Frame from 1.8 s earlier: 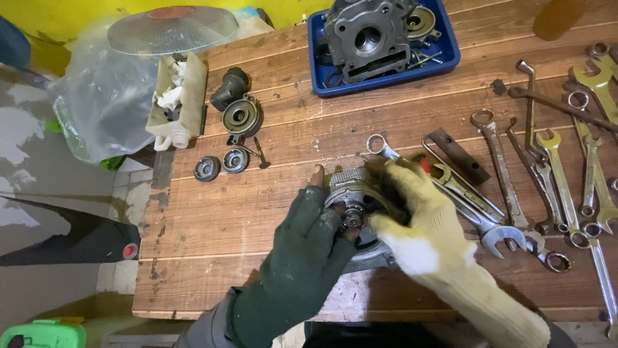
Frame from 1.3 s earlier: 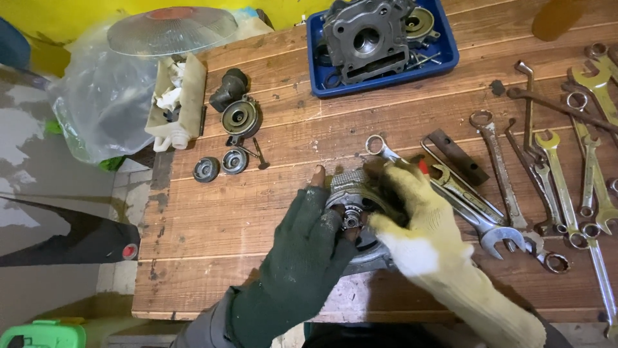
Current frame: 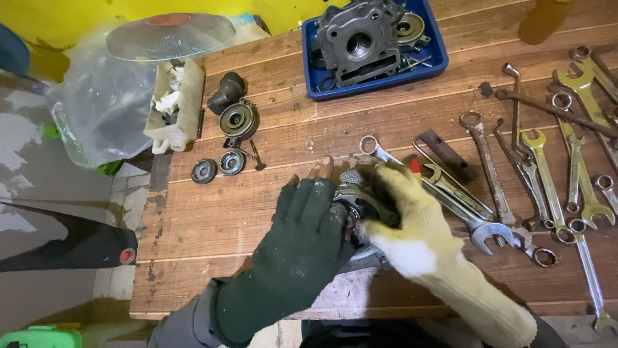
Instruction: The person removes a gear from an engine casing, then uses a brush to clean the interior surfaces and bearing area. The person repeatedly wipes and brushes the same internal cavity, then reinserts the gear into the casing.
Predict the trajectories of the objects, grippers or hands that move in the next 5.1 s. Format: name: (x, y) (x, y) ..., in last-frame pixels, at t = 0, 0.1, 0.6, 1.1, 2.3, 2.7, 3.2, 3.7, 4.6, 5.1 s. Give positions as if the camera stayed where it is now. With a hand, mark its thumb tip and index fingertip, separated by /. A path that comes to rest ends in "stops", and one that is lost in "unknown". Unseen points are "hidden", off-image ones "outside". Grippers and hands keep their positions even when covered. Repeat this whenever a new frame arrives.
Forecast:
grey metal engine casing: (357, 220) (359, 220) (359, 220) (354, 222) (349, 216) stops
camshaft with ball bearing: (350, 217) (351, 216) (351, 217) (347, 220) (344, 212) (345, 210) (344, 208) stops
left hand: (355, 235)/(341, 204) (359, 230)/(342, 207) (357, 230)/(345, 207) (334, 233)/(339, 209) (324, 218)/(333, 190) (325, 210)/(327, 172) (326, 213)/(326, 174) (330, 211)/(336, 175) (329, 209)/(335, 170) (331, 210)/(336, 176)
right hand: (365, 228)/(372, 169) (366, 230)/(374, 171) (365, 233)/(367, 171) (355, 236)/(362, 173) (355, 230)/(355, 163) (353, 223)/(354, 165) (352, 223)/(365, 166) (353, 221)/(357, 149) (363, 209)/(367, 146) (362, 214)/(360, 151)

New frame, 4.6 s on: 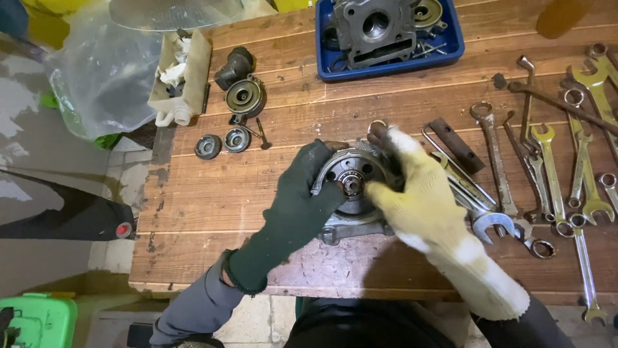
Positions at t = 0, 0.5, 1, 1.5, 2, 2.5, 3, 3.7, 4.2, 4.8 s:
left hand: (337, 187)/(345, 149) (339, 188)/(346, 155) (339, 188)/(347, 152) (344, 183)/(347, 148) (338, 186)/(347, 148) (340, 183)/(333, 135) (342, 196)/(347, 169) (354, 196)/(346, 174) (351, 202)/(344, 176) (335, 184)/(338, 145)
right hand: (371, 189)/(379, 126) (370, 193)/(371, 131) (371, 194)/(369, 127) (370, 189)/(369, 129) (375, 196)/(369, 134) (372, 194)/(367, 128) (372, 193)/(367, 130) (376, 196)/(368, 133) (373, 191)/(367, 136) (362, 190)/(359, 142)

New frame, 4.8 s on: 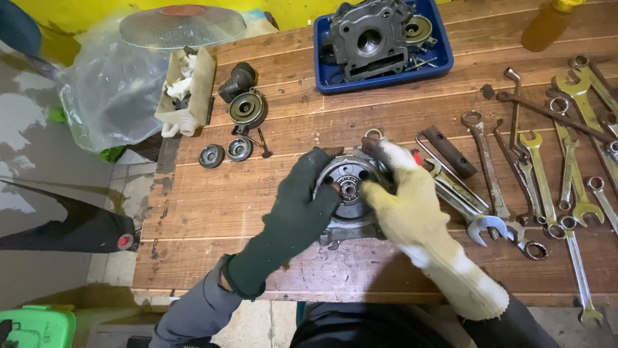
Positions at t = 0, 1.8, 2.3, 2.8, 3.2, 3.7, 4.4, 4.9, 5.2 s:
grey metal engine casing: (351, 196) (352, 190) (357, 187) (353, 189) (350, 188) (351, 186) (350, 179) stops
camshaft with ball bearing: (349, 189) (347, 176) stops
left hand: (333, 187)/(336, 150) (335, 188)/(341, 148) (342, 184)/(341, 143) (337, 183)/(343, 145) (335, 185)/(343, 148) (331, 183)/(340, 145) (334, 172)/(346, 140) stops
right hand: (358, 191)/(355, 147) (413, 198)/(417, 150) unknown

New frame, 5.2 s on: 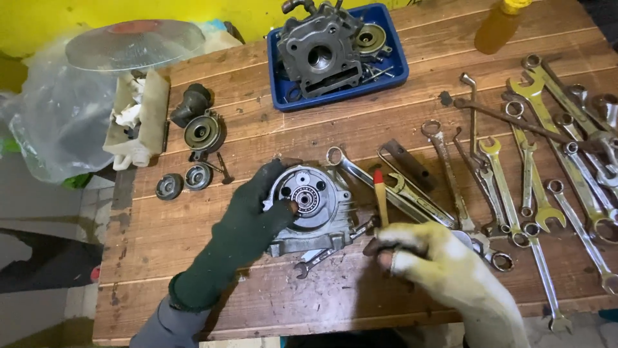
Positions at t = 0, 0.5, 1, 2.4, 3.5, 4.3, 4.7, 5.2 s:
grey metal engine casing: (310, 209) (309, 221) (305, 232) (313, 220) (307, 217) (310, 205) (309, 190) (309, 188)
camshaft with ball bearing: (305, 200) (305, 200) (307, 222) (313, 192) stops
dark open-ended wrench: (332, 249) (332, 249) (332, 249) (332, 249) (325, 277) (447, 233) (352, 155) (357, 143)
left hand: (292, 203)/(300, 167) (290, 217)/(298, 177) (282, 231)/(295, 187) (294, 210)/(308, 175) (289, 206)/(303, 172) (304, 191)/(309, 161) (297, 178)/(314, 153) (304, 178)/(315, 155)
right hand: (383, 259)/(368, 244) (331, 215)/(348, 167) (319, 231)/(322, 182) (441, 221)/(446, 190) (328, 265)/(350, 258) (409, 227)/(414, 210) (361, 181)/(384, 140) (360, 171)/(374, 136)

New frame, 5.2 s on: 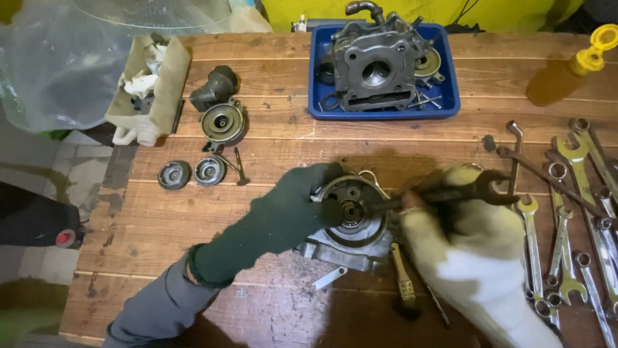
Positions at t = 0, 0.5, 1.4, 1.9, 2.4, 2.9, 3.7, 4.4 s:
grey metal engine casing: (350, 220) (352, 220) (362, 224) (363, 224) (356, 228) stops
dark open-ended wrench: (435, 196) (461, 205) (470, 169) (475, 164) (444, 191) (454, 199) (453, 247) hidden
left hand: (347, 210)/(360, 184) (345, 209)/(351, 163) (342, 204)/(351, 195) (352, 206)/(344, 203) (293, 228)/(326, 210) (308, 207)/(328, 213) (353, 190)/(348, 205) (330, 203)/(357, 172)
right hand: (413, 216)/(442, 184) (433, 208)/(457, 188) (441, 182)/(469, 157) (442, 179)/(477, 144) (415, 207)/(443, 178) (424, 204)/(453, 185) (446, 239)/(472, 186) (369, 279)/(407, 246)

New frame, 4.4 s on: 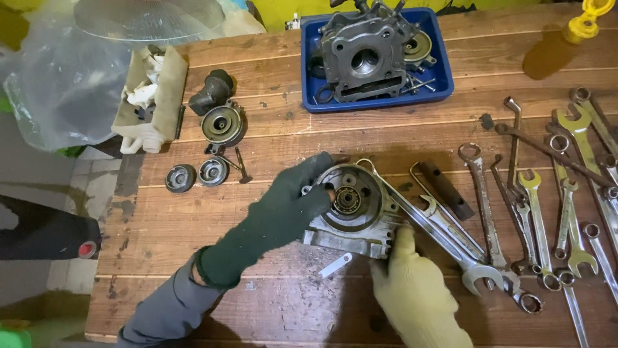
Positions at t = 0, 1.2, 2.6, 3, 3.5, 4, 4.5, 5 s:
grey metal engine casing: (351, 209) (331, 244) (332, 242) (330, 252) (327, 252) (326, 252) (337, 257) (339, 255)
left hand: (326, 189)/(351, 157) (320, 247)/(336, 200) (328, 253)/(338, 220) (347, 276)/(349, 232) (345, 273)/(341, 223) (341, 266)/(341, 231) (324, 258)/(334, 204) (322, 266)/(324, 203)
right hand: (373, 262)/(409, 228) (340, 266)/(342, 234) (342, 265)/(342, 224) (347, 263)/(341, 232) (365, 253)/(329, 228) (336, 264)/(337, 230) (377, 262)/(411, 194) (357, 267)/(385, 203)

